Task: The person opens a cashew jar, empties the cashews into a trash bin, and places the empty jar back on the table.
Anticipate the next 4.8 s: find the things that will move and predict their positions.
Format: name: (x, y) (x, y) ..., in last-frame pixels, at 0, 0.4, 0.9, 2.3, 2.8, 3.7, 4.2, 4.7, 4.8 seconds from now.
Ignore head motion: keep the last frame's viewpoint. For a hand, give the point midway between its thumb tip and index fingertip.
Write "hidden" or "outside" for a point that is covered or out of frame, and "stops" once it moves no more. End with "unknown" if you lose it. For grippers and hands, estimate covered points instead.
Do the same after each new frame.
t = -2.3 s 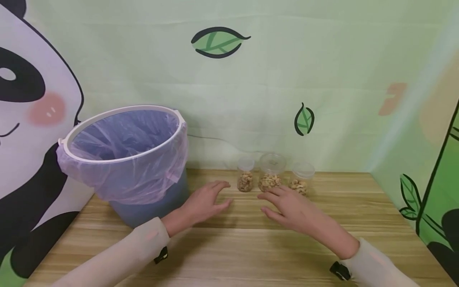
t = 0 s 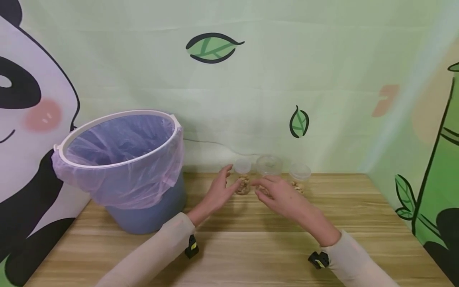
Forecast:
small clear cashew jar: (242, 180) (242, 180) (242, 180) (242, 183) (241, 187) stops
left hand: (233, 169) (233, 169) (235, 172) (244, 176) (243, 180) (245, 184) (244, 185) (248, 185) (248, 187)
right hand: (248, 184) (248, 180) (247, 176) (242, 169) (235, 161) (228, 166) (231, 169) (230, 174) (230, 178)

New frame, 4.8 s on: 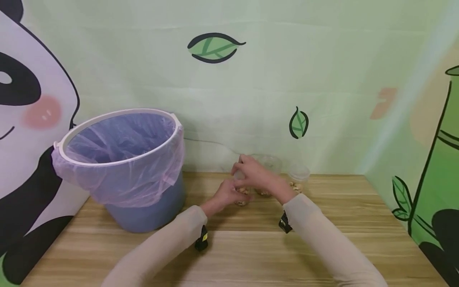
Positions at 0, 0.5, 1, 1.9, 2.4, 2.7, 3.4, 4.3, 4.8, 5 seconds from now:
right hand: (230, 178) (230, 182) (228, 171) (236, 178) (240, 179) (238, 177) (235, 173) (229, 171) (236, 175) (237, 176)

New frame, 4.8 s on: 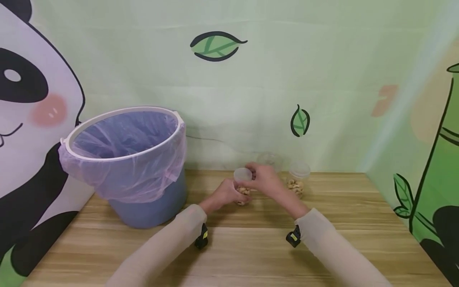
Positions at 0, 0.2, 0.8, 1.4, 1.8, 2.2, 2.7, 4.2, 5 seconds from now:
small clear cashew jar: (243, 190) (242, 189) (242, 189) (235, 195) (231, 198) stops
translucent round jar lid: (242, 175) (242, 174) (242, 174) (236, 179) (239, 176) (245, 175) (248, 178) (250, 199) (249, 198)
left hand: (247, 187) (247, 187) (247, 187) (239, 193) (236, 196) stops
right hand: (238, 173) (239, 174) (239, 172) (229, 175) (232, 171) (237, 171) (239, 174) (247, 196) (246, 195)

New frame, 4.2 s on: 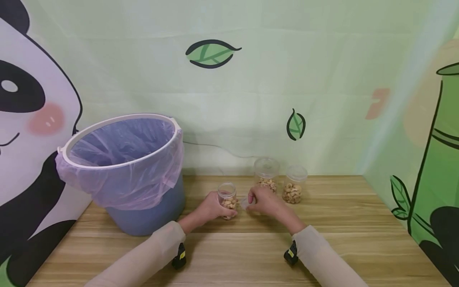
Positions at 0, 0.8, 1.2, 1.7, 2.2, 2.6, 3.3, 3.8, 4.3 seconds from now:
small clear cashew jar: (228, 202) (228, 202) (230, 202) (219, 194) (212, 197) (207, 198) (189, 188) (173, 151) (150, 111)
left hand: (233, 202) (233, 202) (234, 201) (229, 192) (222, 197) (215, 191) (197, 184) (186, 146) (163, 117)
right hand: (246, 201) (244, 199) (244, 199) (245, 200) (238, 193) (231, 189) (209, 173) (186, 151) (177, 143)

